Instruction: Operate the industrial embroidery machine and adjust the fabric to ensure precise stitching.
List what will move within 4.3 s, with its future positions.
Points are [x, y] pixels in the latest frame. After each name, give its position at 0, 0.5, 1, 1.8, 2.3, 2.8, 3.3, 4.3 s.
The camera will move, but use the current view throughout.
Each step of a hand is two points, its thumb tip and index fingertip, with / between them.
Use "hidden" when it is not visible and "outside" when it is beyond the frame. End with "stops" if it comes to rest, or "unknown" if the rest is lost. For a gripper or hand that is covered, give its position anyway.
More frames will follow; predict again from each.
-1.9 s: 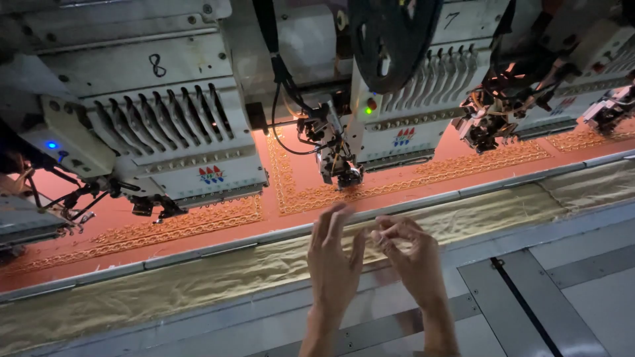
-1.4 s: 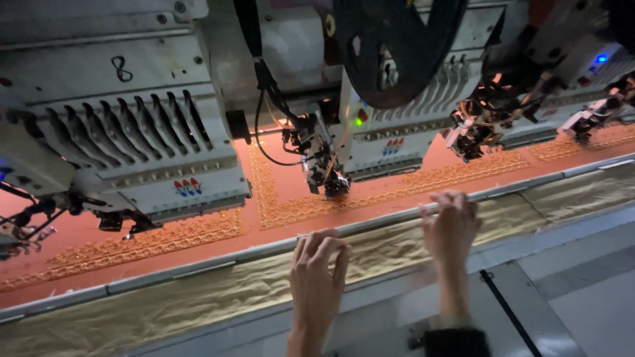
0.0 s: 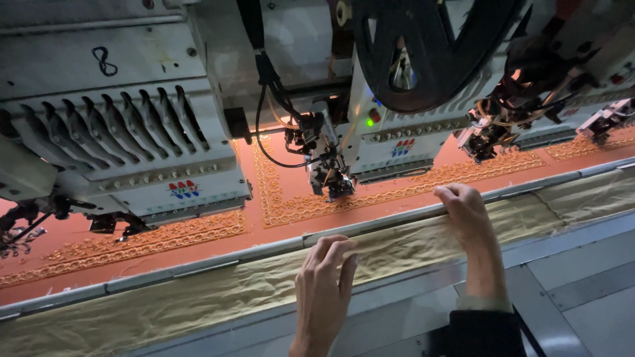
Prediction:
left hand: [353, 255]/[358, 249] [355, 255]/[360, 249] [358, 257]/[364, 250] [346, 253]/[352, 252] [355, 254]/[360, 251] [371, 257]/[374, 257] [339, 260]/[343, 262] [252, 263]/[259, 268]
right hand: [436, 190]/[449, 204] [428, 196]/[440, 195] [438, 185]/[430, 189] [413, 196]/[414, 208] [443, 200]/[438, 211] [433, 209]/[432, 220] [372, 228]/[377, 234] [290, 210]/[294, 215]

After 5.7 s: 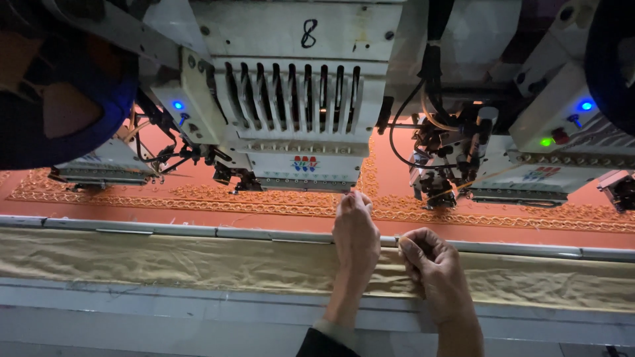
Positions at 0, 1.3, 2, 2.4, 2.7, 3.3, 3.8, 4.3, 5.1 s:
left hand: [361, 208]/[369, 208] [255, 218]/[257, 218] [251, 282]/[260, 288] [274, 210]/[280, 211] [266, 206]/[274, 208] [144, 303]/[156, 314] outside outside [253, 272]/[252, 281]
right hand: [401, 242]/[404, 248] [321, 257]/[322, 265] [277, 223]/[271, 228] [292, 239]/[281, 228] [283, 258]/[275, 269] [195, 323]/[184, 316] outside/[127, 344] outside [254, 353]/outside

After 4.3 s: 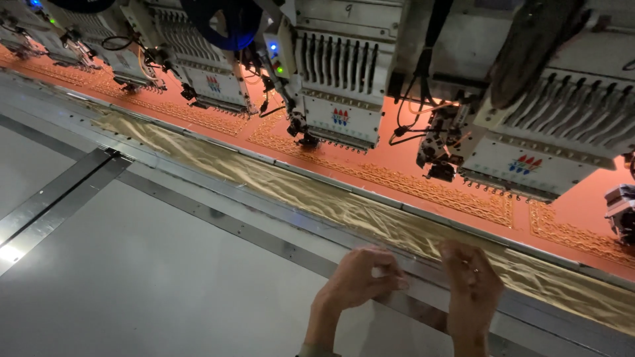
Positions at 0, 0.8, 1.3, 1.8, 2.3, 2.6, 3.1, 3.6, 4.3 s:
left hand: [403, 276]/[399, 279] [477, 229]/[478, 235] [474, 216]/[478, 222] [425, 224]/[429, 223] [398, 237]/[396, 227] [413, 251]/[410, 227] [372, 200]/[375, 198] [371, 184]/[369, 187] [370, 193]/[373, 197]
right hand: [448, 249]/[440, 252] [528, 273]/[520, 295] [527, 264]/[523, 277] [519, 264]/[509, 272] [506, 271]/[511, 268] [426, 258]/[427, 237] [405, 238]/[409, 232] stops

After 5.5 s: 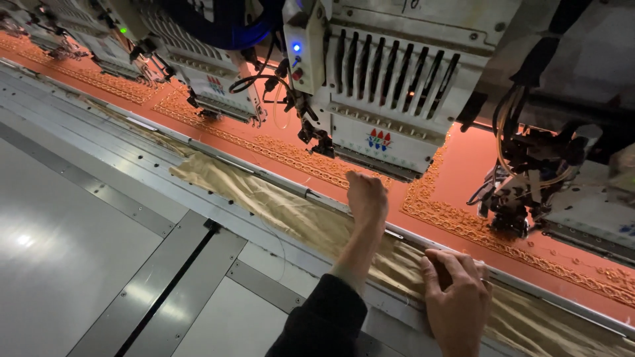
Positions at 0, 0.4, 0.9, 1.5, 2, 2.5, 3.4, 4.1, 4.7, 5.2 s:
left hand: [370, 183]/[371, 184] [331, 196]/[337, 189] [270, 196]/[274, 188] [257, 152]/[256, 155] [264, 158]/[254, 161] [252, 142]/[250, 149] [249, 163]/[249, 160] [243, 130]/[244, 137] [252, 137]/[256, 151] [258, 197]/[271, 190]
right hand: [424, 261]/[428, 253] [423, 262]/[427, 253] [295, 204]/[293, 193] [271, 193]/[276, 181] [274, 195]/[277, 186] [270, 193]/[277, 183] [271, 198]/[271, 181] [266, 207]/[251, 181] [256, 200]/[255, 180] [280, 191]/[276, 185]

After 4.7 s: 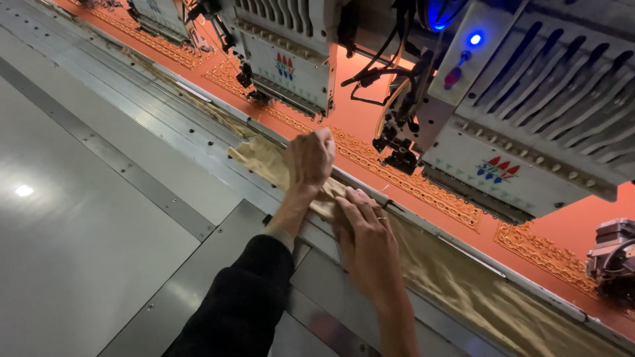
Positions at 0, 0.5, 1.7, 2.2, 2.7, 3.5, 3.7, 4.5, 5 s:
thin loose thread: [348, 271] [348, 271] [348, 271] [313, 346] outside outside hidden hidden hidden
left hand: [324, 136]/[327, 154] [349, 223]/[363, 216] outside [307, 337]/[291, 329] outside outside outside outside outside
right hand: [339, 223]/[339, 196] [381, 221]/[372, 210] outside outside outside unknown

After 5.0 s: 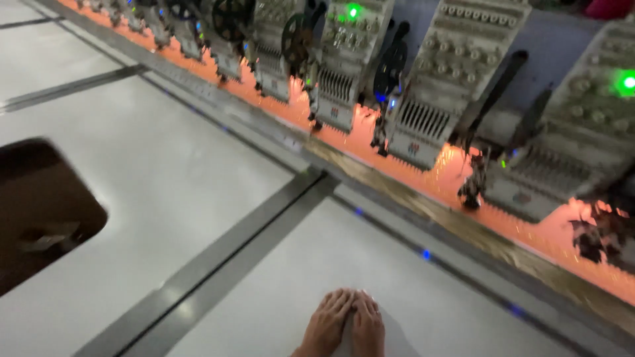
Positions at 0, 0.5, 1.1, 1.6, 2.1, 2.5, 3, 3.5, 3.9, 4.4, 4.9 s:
left hand: [345, 314]/[354, 292] outside unknown
right hand: [359, 308]/[356, 289] outside outside outside outside outside [115, 196]/[138, 192] [240, 144]/[243, 147] [280, 125]/[282, 128] [285, 129]/[288, 132] [290, 131]/[294, 134]

